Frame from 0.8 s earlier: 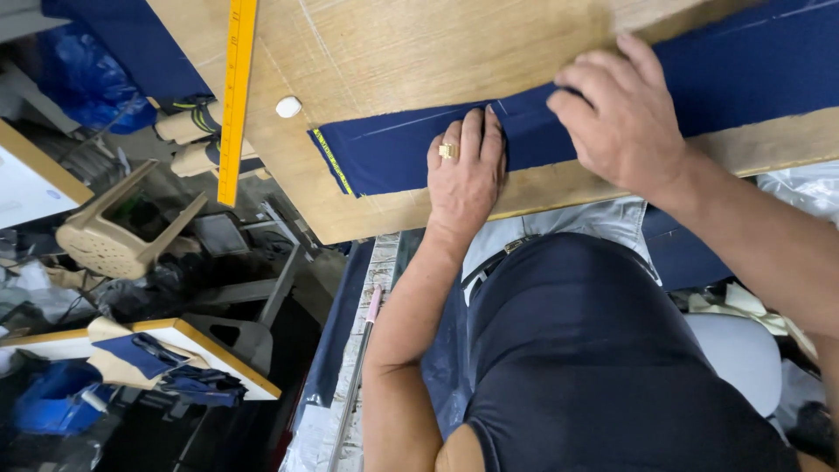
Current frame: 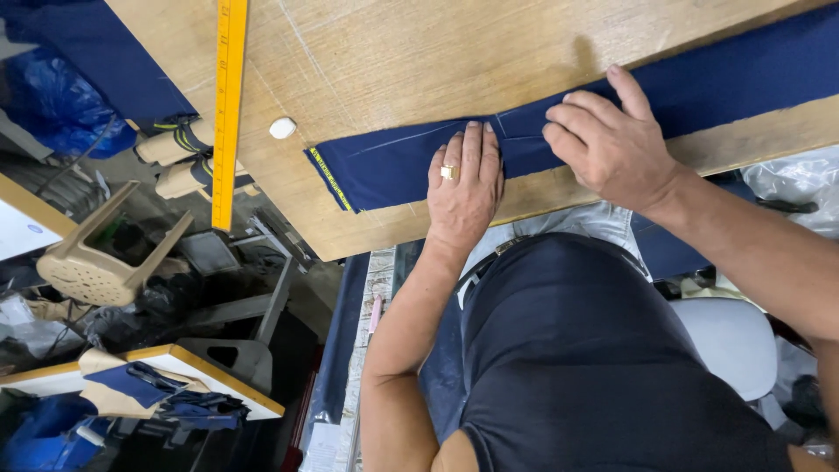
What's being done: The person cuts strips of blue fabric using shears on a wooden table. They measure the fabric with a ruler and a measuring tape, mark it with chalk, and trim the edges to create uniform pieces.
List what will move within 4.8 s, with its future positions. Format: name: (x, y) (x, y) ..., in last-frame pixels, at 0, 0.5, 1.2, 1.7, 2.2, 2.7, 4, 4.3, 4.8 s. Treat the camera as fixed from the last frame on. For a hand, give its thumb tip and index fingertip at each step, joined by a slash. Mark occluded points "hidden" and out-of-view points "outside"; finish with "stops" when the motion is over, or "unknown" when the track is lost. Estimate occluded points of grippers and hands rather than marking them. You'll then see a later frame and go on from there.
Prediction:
long blue fabric strip: (537, 136) (653, 97) outside stops
white tailor's chalk: (282, 127) (282, 127) (282, 127) (282, 127) (282, 127) (282, 127) (282, 127) (282, 127) outside
left hand: (496, 150)/(489, 127) (519, 159)/(512, 122) outside outside (518, 93)/(499, 90) (294, 111)/(289, 118) outside outside outside
right hand: (553, 115)/(552, 130) (672, 90)/(696, 47) outside outside unknown

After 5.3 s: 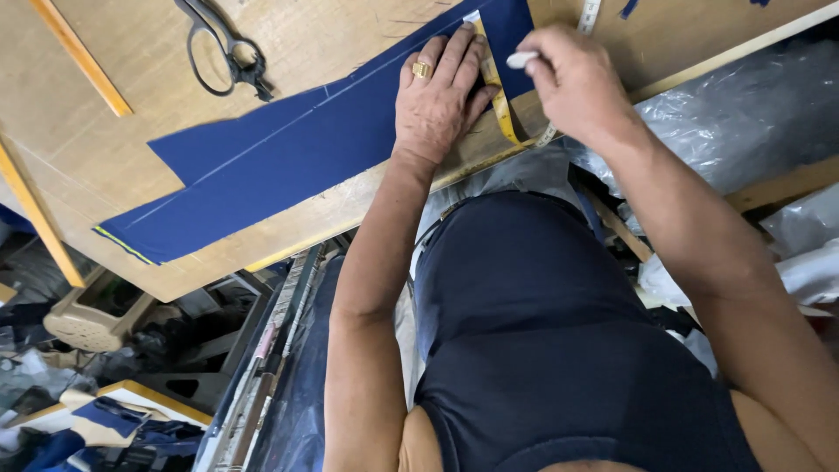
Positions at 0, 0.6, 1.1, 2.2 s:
yellow and white measuring tape: (503, 115) (506, 116) (505, 116) (312, 213)
white tailor's chalk: (522, 59) (507, 63) (495, 66) (380, 201)
left hand: (500, 85)/(480, 38) (500, 80)/(483, 34) (501, 78)/(482, 35) (302, 198)/(275, 175)
right hand: (531, 66)/(521, 55) (520, 76)/(502, 63) (517, 76)/(501, 67) (332, 239)/(330, 233)

